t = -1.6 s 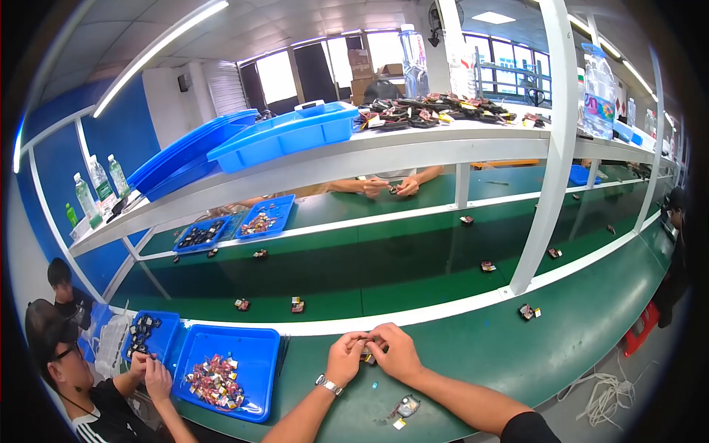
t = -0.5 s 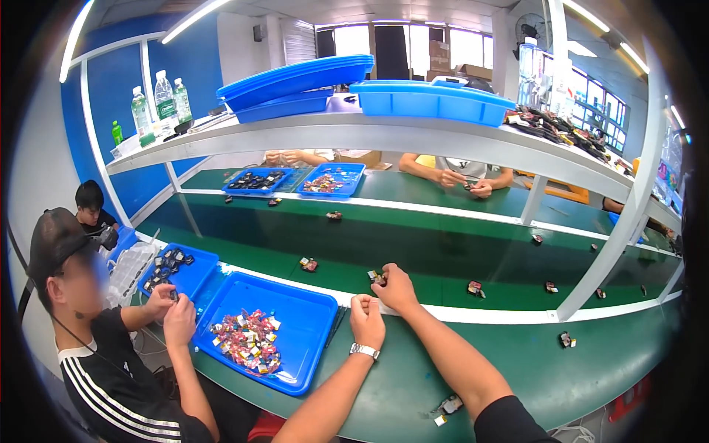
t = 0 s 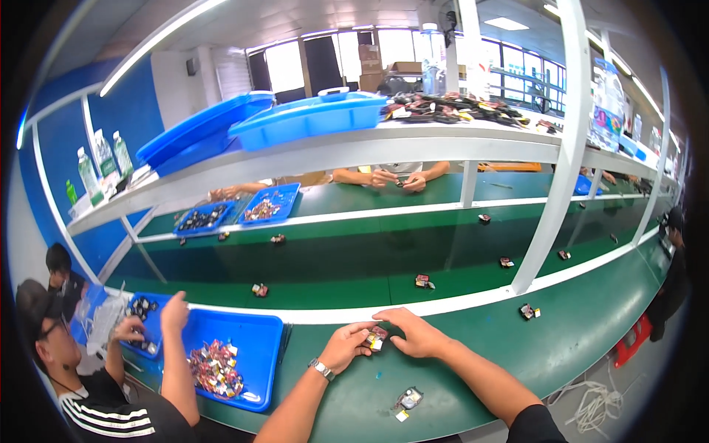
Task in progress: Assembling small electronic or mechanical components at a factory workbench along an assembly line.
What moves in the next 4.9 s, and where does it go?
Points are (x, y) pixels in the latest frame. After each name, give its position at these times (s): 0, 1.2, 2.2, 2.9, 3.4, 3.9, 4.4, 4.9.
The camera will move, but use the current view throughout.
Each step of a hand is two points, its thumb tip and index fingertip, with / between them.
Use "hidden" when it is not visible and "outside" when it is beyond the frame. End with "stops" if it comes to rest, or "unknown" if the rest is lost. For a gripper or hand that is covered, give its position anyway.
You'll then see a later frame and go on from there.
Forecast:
right hand: (394, 337)/(377, 315) (381, 343)/(378, 335) (380, 344)/(379, 339) (375, 343)/(371, 337) (374, 343)/(370, 336) (376, 341)/(373, 334) (380, 336)/(380, 329) (379, 339)/(380, 332)

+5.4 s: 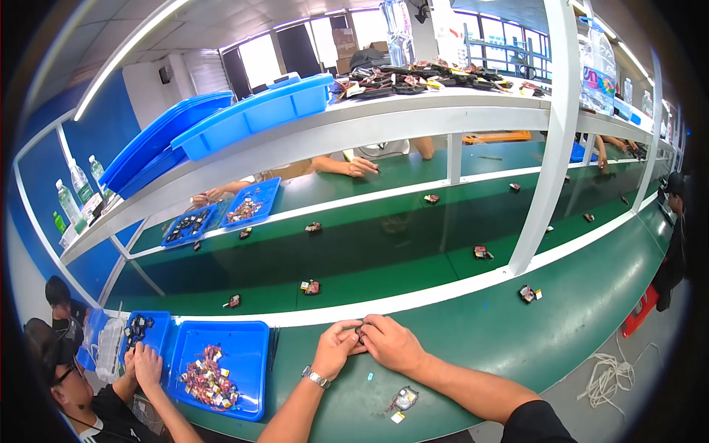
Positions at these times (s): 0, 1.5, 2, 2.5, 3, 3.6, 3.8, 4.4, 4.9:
small black module with red circuit board: (360, 332) (380, 303) (421, 264) stops
small black module with red circuit board: (310, 287) (310, 287) (323, 288) (323, 320) (355, 337) (353, 329) (356, 336) stops
left hand: (355, 336)/(360, 324) (355, 329)/(352, 314) (338, 321)/(338, 317) (332, 317)/(334, 312) (355, 328)/(360, 316) (352, 330)/(355, 316) (357, 333)/(361, 320) stops
right hand: (367, 337)/(367, 330) (384, 295)/(383, 290) (339, 292)/(355, 273) (353, 317)/(353, 293) (366, 340)/(361, 320) (371, 338)/(359, 328) (370, 338)/(366, 331) stops

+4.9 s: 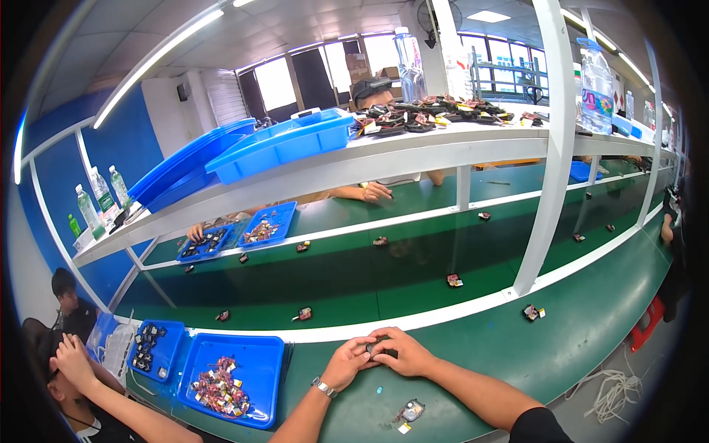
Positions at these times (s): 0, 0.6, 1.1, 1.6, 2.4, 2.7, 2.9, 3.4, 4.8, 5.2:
small black module with red circuit board: (373, 349) (371, 349) (373, 345) (379, 342) (369, 348) (370, 347) (371, 347) (376, 352) (416, 296) (416, 296)
small black module with red circuit board: (305, 313) (305, 313) (305, 313) (305, 313) (305, 313) (305, 313) (305, 313) (305, 313) (357, 311) (362, 365)
left hand: (371, 353)/(374, 340) (366, 350)/(373, 340) (367, 350)/(372, 341) (364, 351)/(371, 340) (364, 349)/(368, 338) (365, 349)/(370, 338) (366, 348)/(370, 339) (368, 349)/(370, 341) (352, 336)/(353, 330) (366, 344)/(376, 339)
right hand: (377, 358)/(375, 353) (375, 356)/(372, 350) (374, 356)/(370, 349) (373, 356)/(369, 349) (374, 352)/(372, 345) (374, 349)/(376, 346) (373, 350)/(375, 347) (374, 347)/(373, 340) (371, 312)/(380, 290) (390, 351)/(372, 332)

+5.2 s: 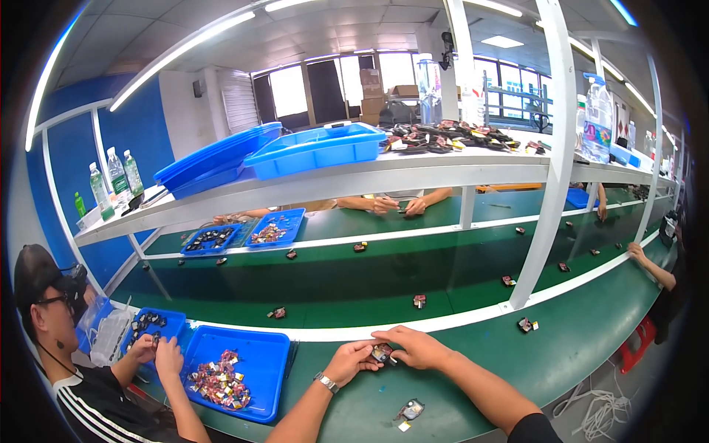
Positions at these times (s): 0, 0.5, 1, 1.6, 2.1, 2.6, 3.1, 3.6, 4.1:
left hand: (369, 346)/(379, 343) (375, 355)/(378, 341) (376, 357)/(382, 341) (378, 360)/(383, 346) (374, 355)/(380, 345) stops
right hand: (393, 353)/(377, 334) (385, 355)/(382, 345) (389, 358)/(385, 352) (388, 359)/(385, 356) (384, 360)/(381, 354) (382, 359)/(378, 353) (381, 359)/(378, 352) (384, 356)/(380, 350) (386, 357)/(383, 350)

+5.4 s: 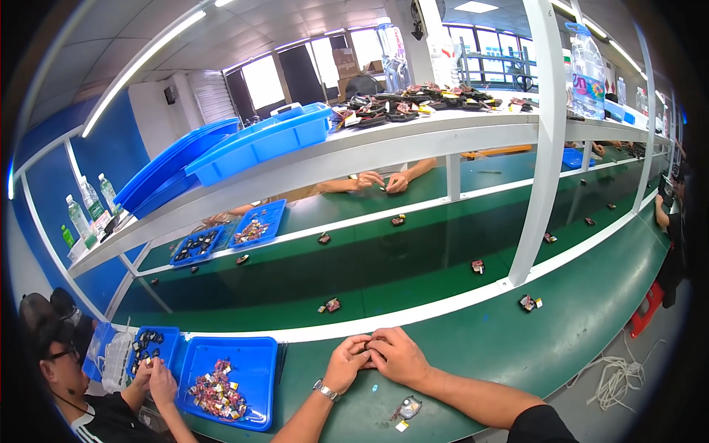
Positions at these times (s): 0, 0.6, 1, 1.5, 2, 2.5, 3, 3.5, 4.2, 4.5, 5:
small black module with red circuit board: (369, 347) (365, 331) (386, 313) (411, 288) stops
small black module with red circuit board: (331, 306) (331, 306) (331, 306) (333, 322) (359, 363) (362, 354) (359, 357) (363, 356) (364, 356) (364, 354) (364, 348)
left hand: (367, 352)/(370, 338) (359, 339)/(357, 325) (343, 335)/(343, 326) (336, 329)/(340, 326) (357, 341)/(365, 331) (365, 347)/(367, 336) (368, 354)/(370, 337) (364, 349)/(369, 338) stops
right hand: (376, 352)/(374, 346) (372, 331)/(371, 319) (377, 300)/(380, 278) (361, 316)/(362, 293) (376, 350)/(365, 337) (375, 353)/(372, 344) (375, 353)/(373, 349) (374, 354)/(373, 350) (374, 352)/(371, 346) stops

